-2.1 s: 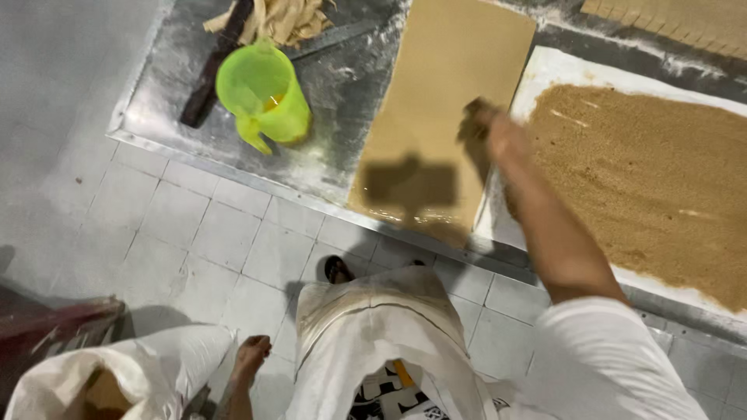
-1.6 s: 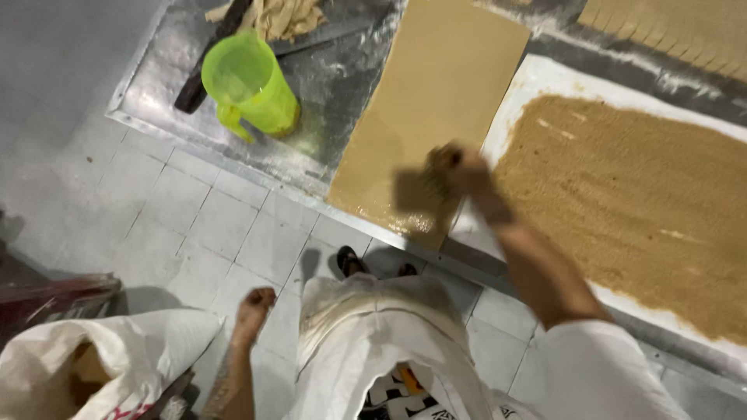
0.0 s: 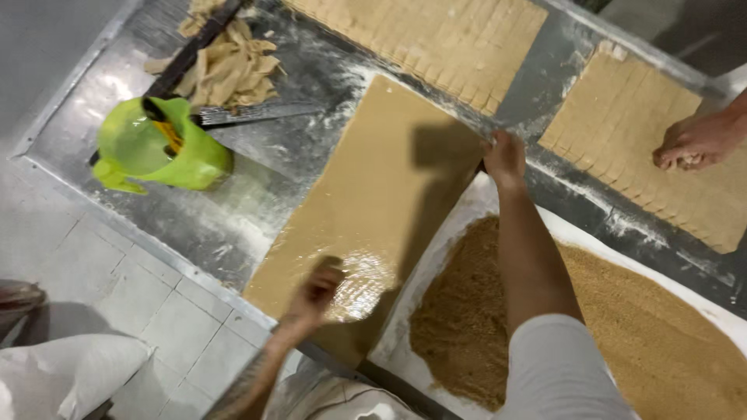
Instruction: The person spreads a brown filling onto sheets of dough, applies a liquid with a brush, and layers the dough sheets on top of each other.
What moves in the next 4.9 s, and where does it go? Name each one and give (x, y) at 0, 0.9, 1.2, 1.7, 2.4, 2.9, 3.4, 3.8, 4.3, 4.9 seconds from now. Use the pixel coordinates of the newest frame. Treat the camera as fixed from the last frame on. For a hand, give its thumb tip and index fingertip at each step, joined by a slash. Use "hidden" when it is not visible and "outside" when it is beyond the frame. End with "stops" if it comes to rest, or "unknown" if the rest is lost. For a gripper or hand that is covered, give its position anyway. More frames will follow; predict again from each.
thin rectangular dough sheet: (366, 217) (366, 217) (376, 212) (376, 201) (378, 197) (381, 200) (372, 216) (337, 242) (252, 305) outside
left hand: (319, 276)/(324, 270) (376, 286)/(375, 278) (433, 229)/(429, 227) (480, 146)/(473, 147) (479, 149)/(478, 153) (456, 147)/(457, 147) (424, 153)/(427, 154) (339, 186)/(351, 178) (164, 313)/(185, 294) (84, 389)/(115, 362)
right hand: (481, 142)/(489, 134) (471, 152)/(479, 138) (486, 151)/(482, 146) (487, 151)/(483, 148) (488, 148)/(485, 151) (507, 152)/(504, 153) (443, 161)/(446, 139) (359, 214)/(338, 188) (283, 368)/(267, 347) (289, 388)/(266, 361)

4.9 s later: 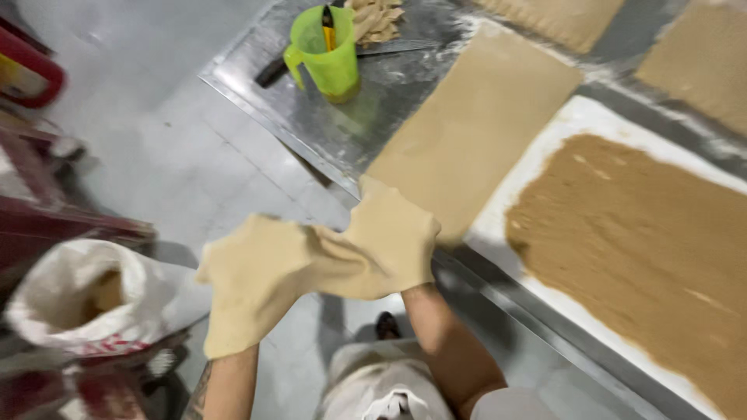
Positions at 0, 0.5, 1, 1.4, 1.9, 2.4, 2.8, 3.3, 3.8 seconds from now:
thin rectangular dough sheet: (327, 259) (635, 261) (674, 256) (645, 242) (676, 246) (674, 240) (664, 232) (671, 232) (689, 248)
left hand: (263, 197)/(283, 185) (464, 165)/(484, 161) (537, 204)/(535, 204) (523, 183)/(516, 172) (580, 219)/(591, 207) (594, 237)/(601, 208) (580, 166)/(576, 170) (654, 277)/(664, 267) (720, 338)/(738, 308)
right hand: (421, 213)/(401, 193) outside/(723, 299) outside outside/(734, 355) outside/(730, 385) (732, 391)/(717, 392) (726, 383)/(711, 382) (734, 351)/(730, 355) (716, 330)/(711, 336)

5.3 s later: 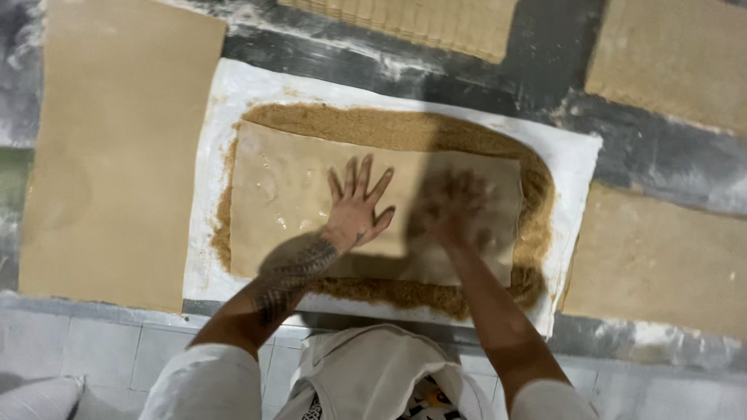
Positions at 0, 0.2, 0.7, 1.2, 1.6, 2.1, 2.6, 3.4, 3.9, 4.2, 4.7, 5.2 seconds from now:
thin rectangular dough sheet: (373, 208) (373, 208) (380, 209) (367, 236) (269, 231) (40, 257) (145, 387) outside outside (725, 245) (668, 222) (659, 232)
left hand: (394, 210)/(389, 169) (391, 213)/(385, 176) (370, 250)/(371, 232) (422, 189)/(429, 179) (262, 191)/(274, 179) outside (4, 319)/(31, 311) (576, 366)/(583, 379) outside (519, 233)/(548, 213) (505, 227)/(502, 221) (505, 243)/(497, 228)
right hand: (419, 202)/(445, 165) (423, 214)/(449, 167) (494, 241)/(506, 234) (437, 218)/(446, 206) (316, 256)/(326, 240) (225, 211)/(224, 195) (289, 294)/(278, 256) (630, 349)/(626, 317) outside outside/(745, 241) (704, 268)/(700, 250) (705, 272)/(695, 268)

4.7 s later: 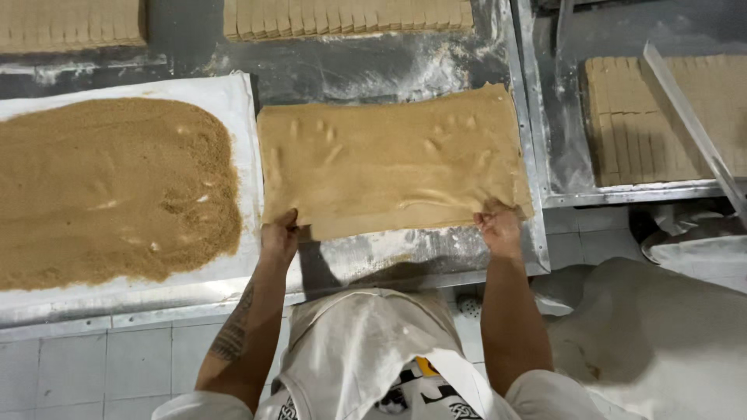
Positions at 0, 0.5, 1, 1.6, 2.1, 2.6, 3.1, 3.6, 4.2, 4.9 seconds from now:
thin rectangular dough sheet: (392, 163) (385, 173) (380, 172) (382, 179) (402, 185) (428, 194) (429, 202) (435, 199) (426, 190) (431, 143)
left hand: (291, 211)/(289, 207) (284, 223)/(279, 213) (281, 222)/(285, 226) (278, 214)/(279, 217) (281, 237)/(291, 251) (288, 187)/(284, 191) (287, 210)/(282, 208) (282, 225)/(276, 225) (277, 228)/(274, 234) (188, 295)/(185, 288)
right hand: (494, 207)/(492, 194) (499, 211)/(496, 211) (435, 222)/(436, 223) (427, 214)/(428, 210) (433, 236)/(432, 237) (422, 246)/(419, 248) (368, 254)/(367, 248) (373, 257)/(372, 256) (368, 249)/(370, 248) (337, 251)/(335, 256)

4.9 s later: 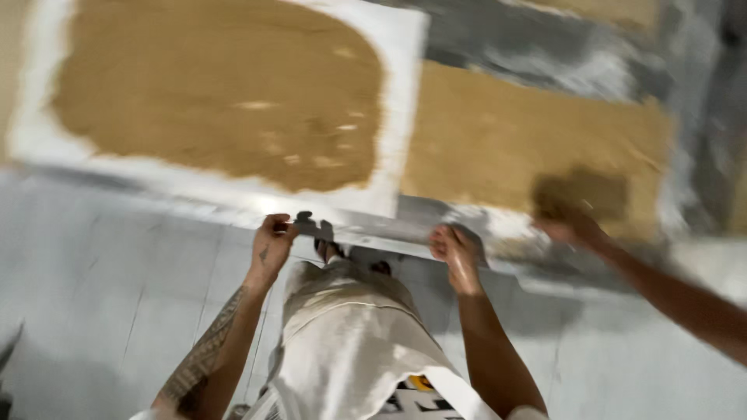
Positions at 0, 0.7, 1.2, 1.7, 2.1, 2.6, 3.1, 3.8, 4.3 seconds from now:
left hand: (295, 229)/(289, 220) (95, 298)/(104, 301) outside outside outside outside outside outside outside
right hand: (444, 228)/(435, 232) (179, 201)/(185, 203) outside outside outside outside outside outside outside

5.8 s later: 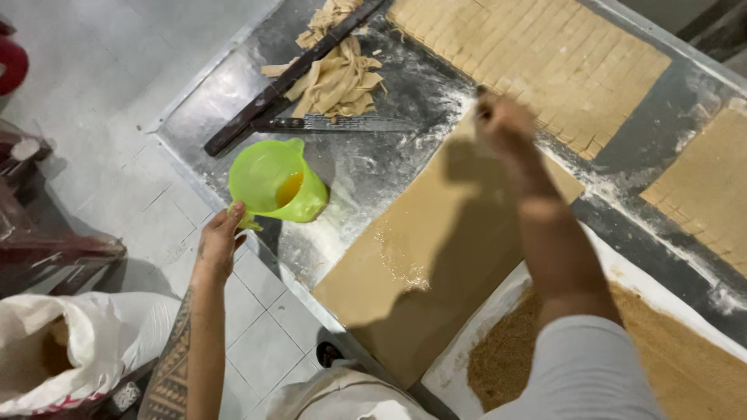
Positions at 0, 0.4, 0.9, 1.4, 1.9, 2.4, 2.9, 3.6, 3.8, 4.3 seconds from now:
green plastic pitcher: (275, 182) (287, 184) (281, 195) (256, 201) (241, 221) stops
yellow and black brush: (483, 107) (469, 134) (586, 186) (412, 271) (336, 319) (399, 228) (372, 349) (385, 324) (489, 314) (351, 350)
left hand: (237, 206)/(246, 211) (236, 207)/(245, 210) (237, 204)/(245, 207) (240, 197)/(248, 203) (206, 283)/(210, 281) (204, 376)/(203, 372) (209, 326)/(213, 320) (222, 327)/(228, 319) (202, 345)/(207, 338) (211, 315)/(213, 309)
right hand: (476, 110)/(481, 108) (481, 122)/(488, 119) (580, 188)/(586, 191) (422, 271)/(425, 269) (361, 288)/(361, 284) (382, 242)/(383, 236) (379, 365)/(382, 352) (386, 325)/(394, 318) (495, 332)/(511, 325) (346, 360)/(348, 354)

